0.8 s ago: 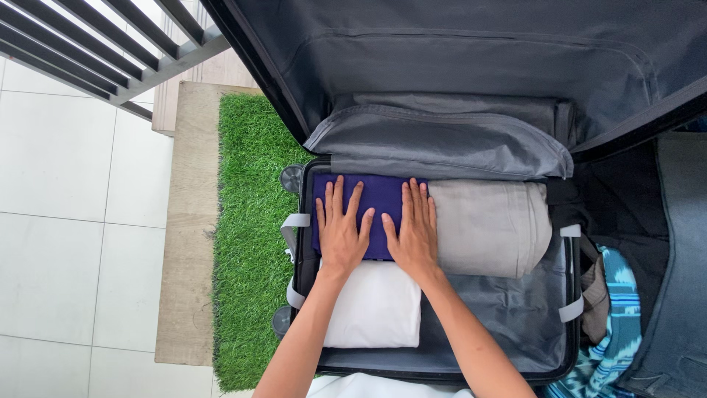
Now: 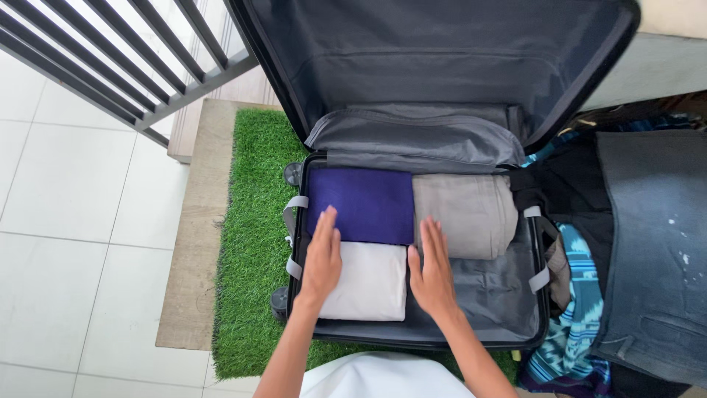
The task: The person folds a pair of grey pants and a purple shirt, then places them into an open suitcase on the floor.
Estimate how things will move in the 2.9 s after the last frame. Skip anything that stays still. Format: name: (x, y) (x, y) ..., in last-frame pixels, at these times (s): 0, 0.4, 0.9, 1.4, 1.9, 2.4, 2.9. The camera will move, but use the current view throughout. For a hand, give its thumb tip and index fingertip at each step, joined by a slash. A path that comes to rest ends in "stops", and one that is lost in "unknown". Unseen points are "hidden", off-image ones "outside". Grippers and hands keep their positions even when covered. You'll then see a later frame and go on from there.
left hand: (335, 231)/(332, 209) (401, 330)/(402, 324) (402, 332)/(399, 331) (399, 333)/(396, 330) (400, 333)/(396, 331) (400, 334)/(396, 332) (417, 329)/(418, 324)
right hand: (411, 249)/(424, 221) (413, 333)/(414, 308) (409, 336)/(411, 334) (410, 334)/(412, 333) (411, 334)/(412, 333) (411, 336)/(414, 334) (463, 363)/(463, 354)

